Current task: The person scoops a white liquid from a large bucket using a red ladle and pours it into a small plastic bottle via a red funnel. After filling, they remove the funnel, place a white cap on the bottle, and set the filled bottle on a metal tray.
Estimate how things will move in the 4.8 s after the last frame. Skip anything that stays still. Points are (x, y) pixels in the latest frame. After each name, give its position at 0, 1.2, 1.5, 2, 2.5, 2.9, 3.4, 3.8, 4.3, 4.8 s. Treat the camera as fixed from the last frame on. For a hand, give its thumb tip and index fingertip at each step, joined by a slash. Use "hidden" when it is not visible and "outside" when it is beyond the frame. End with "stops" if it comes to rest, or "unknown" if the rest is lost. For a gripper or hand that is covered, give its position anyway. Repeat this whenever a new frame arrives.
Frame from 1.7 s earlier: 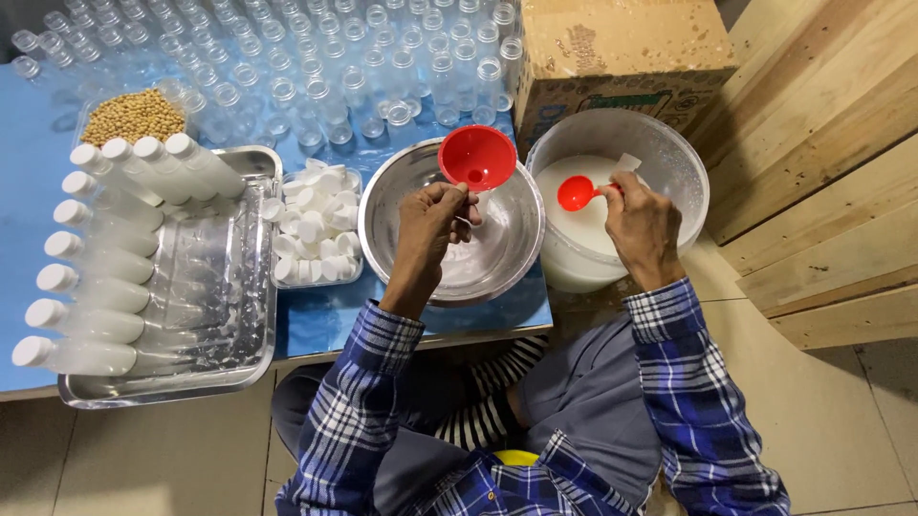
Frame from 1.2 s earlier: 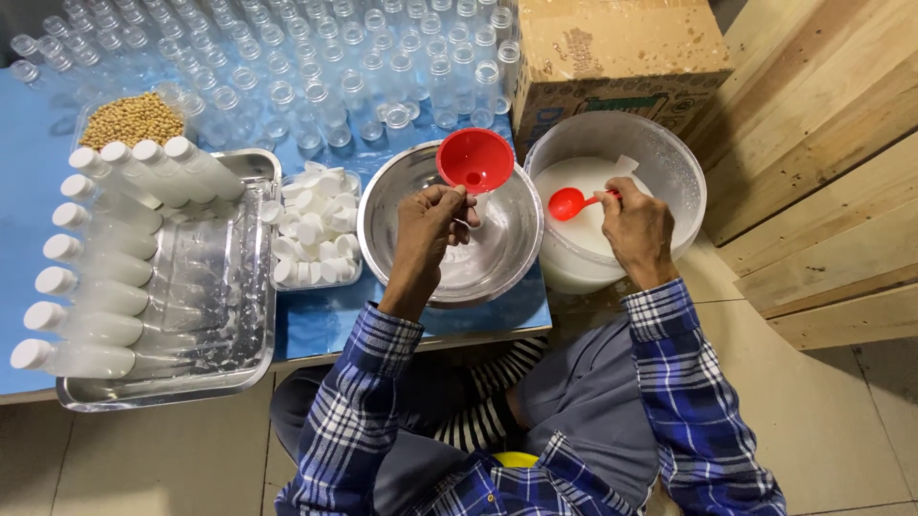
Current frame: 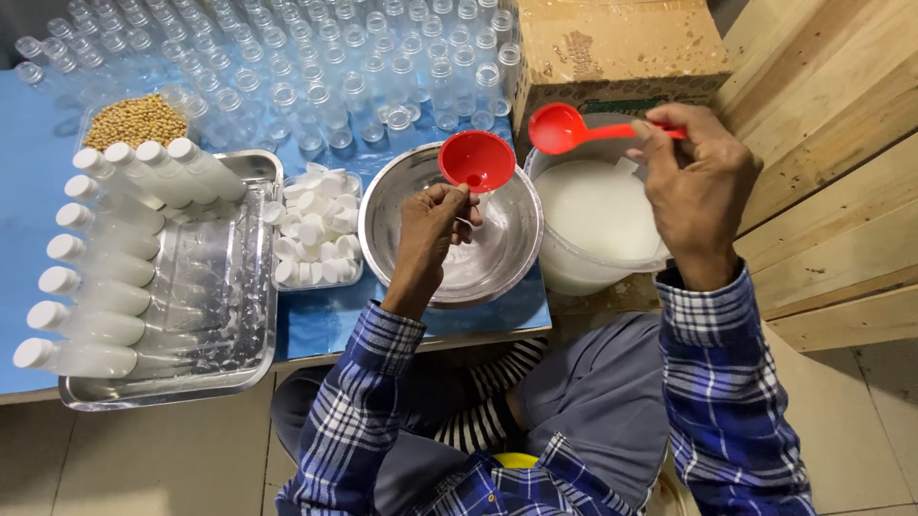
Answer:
red funnel: (476, 162) (477, 161) (476, 160) (481, 160) (476, 167) (476, 163) (470, 160) (423, 239) (412, 248) (411, 244)
red ladle: (591, 132) (592, 199) (591, 205) (592, 147) (499, 153) (498, 149) (500, 150) (454, 235) (458, 255) (458, 254)
left hand: (463, 186)/(473, 199) (462, 185)/(472, 200) (463, 186)/(472, 202) (466, 187)/(476, 200) (462, 185)/(470, 199) (459, 183)/(469, 198) (451, 183)/(464, 203) (413, 253)/(422, 270) (428, 262)/(427, 278) (439, 257)/(425, 260)
right hand: (639, 125)/(650, 114) (614, 190)/(623, 187) (609, 194)/(618, 192) (647, 145)/(656, 138) (530, 184)/(526, 178) (535, 190)/(531, 181) (543, 209)/(546, 193) (498, 264)/(503, 250) stops

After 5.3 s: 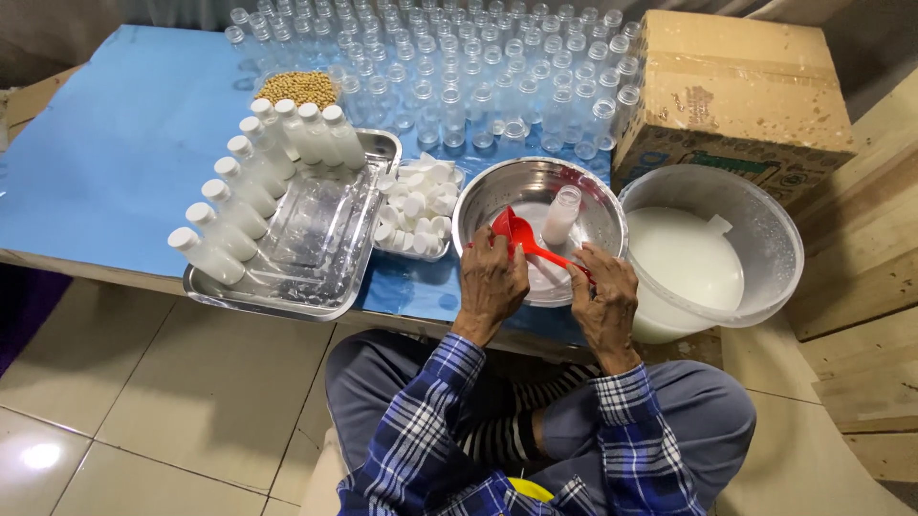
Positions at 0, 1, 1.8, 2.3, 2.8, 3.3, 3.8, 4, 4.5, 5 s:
red ladle: (539, 249) (545, 254) (548, 256) (546, 255) (545, 252) (536, 245) (557, 262) stops
white bottle cap: hidden hidden hidden hidden hidden hidden hidden hidden (432, 200) (547, 154)
left hand: (520, 249)/(507, 249) (520, 251)/(507, 232) (519, 245)/(506, 225) (515, 242)/(508, 224) (506, 239)/(506, 224) (463, 231)/(464, 214) (404, 219)/(394, 189) (407, 217)/(400, 195) (411, 222)/(400, 195) (549, 218)/(507, 168)
right hand: (565, 267)/(574, 253) (549, 270)/(565, 260) (553, 264)/(566, 256) (553, 261)/(564, 251) (544, 256)/(553, 247) (518, 239)/(523, 225) (428, 214)/(412, 195) (426, 212)/(412, 193) (430, 212)/(418, 183) (542, 171)/(537, 136)

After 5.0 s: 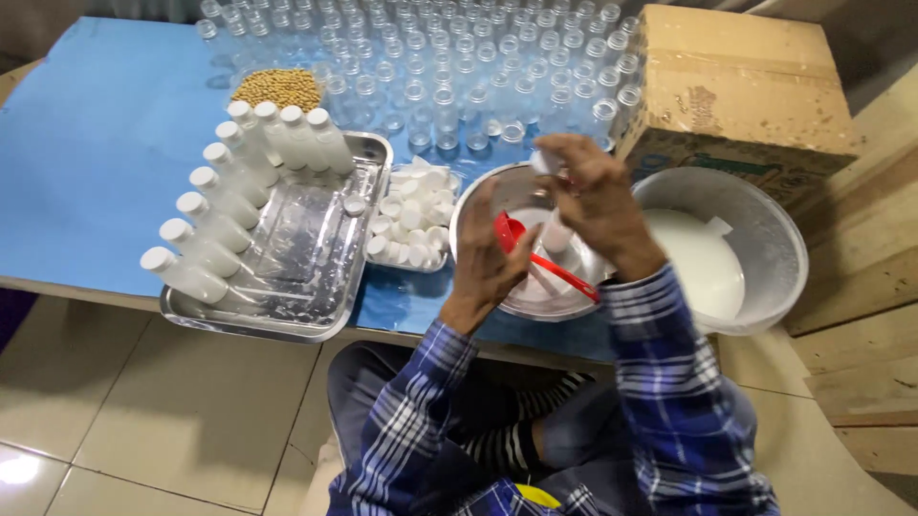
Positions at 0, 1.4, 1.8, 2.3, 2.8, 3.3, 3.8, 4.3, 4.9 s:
small plastic bottle: (556, 232) (558, 214) (558, 211) (561, 211) (562, 213) (565, 212) (561, 211) (561, 211) (574, 210)
white bottle cap: (544, 162) (565, 196) (561, 194) (569, 196) (566, 196) (570, 196) (566, 194) (563, 193) (575, 197)
left hand: (545, 228)/(500, 176) (565, 231)/(552, 193) (565, 226)/(558, 188) (571, 224)/(561, 191) (570, 226)/(561, 192) (581, 222)/(568, 187) (573, 225)/(565, 189) (573, 225)/(560, 187) (565, 236)/(567, 187)
right hand: (539, 179)/(533, 143) (571, 209)/(559, 190) (559, 203)/(567, 187) (569, 206)/(562, 186) (571, 204)/(568, 187) (584, 193)/(567, 168) (571, 201)/(560, 179) (566, 201)/(561, 178) (569, 213)/(567, 187)

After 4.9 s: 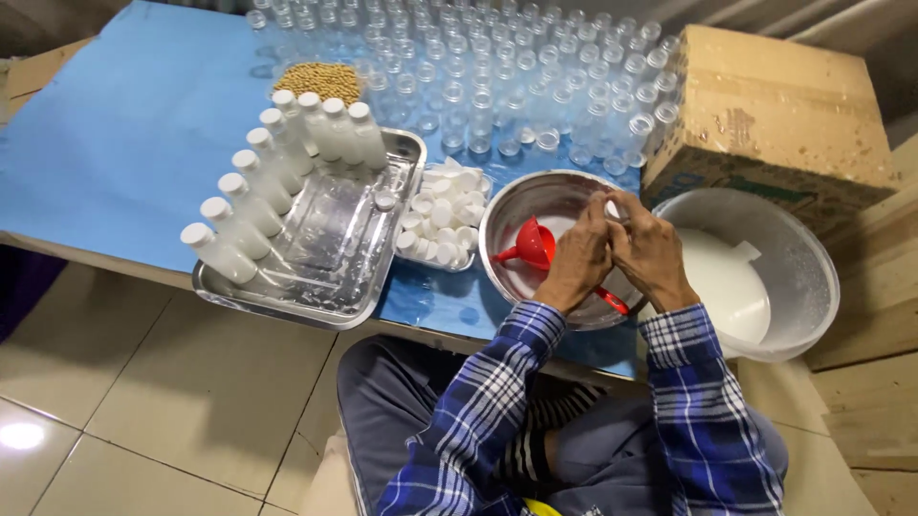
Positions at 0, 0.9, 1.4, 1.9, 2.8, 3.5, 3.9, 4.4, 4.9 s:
small plastic bottle: (611, 221) (385, 156) (389, 149) (398, 138) stops
white bottle cap: (614, 208) (380, 131) (383, 120) (393, 112) stops
white bottle cap: (384, 199) (383, 197) (382, 195) (373, 192) (452, 223) hidden hidden hidden hidden
small plastic bottle: hidden hidden hidden hidden hidden (566, 115) (571, 122) (599, 203) (594, 231)
left hand: (600, 247)/(607, 197) (389, 167)/(372, 131) (387, 204)/(379, 187) (386, 196)/(375, 186) (469, 229)/(456, 209) (525, 171)/(518, 135) (545, 167)/(531, 128) (600, 224)/(589, 178) (532, 239)/(527, 215)
right hand: (608, 223)/(608, 197) (379, 148)/(385, 126) (380, 135)/(391, 119) (392, 138)/(403, 96) (480, 239)/(485, 217) (537, 148)/(551, 109) (558, 120)/(579, 89) (593, 196)/(611, 162) (584, 228)/(599, 195)

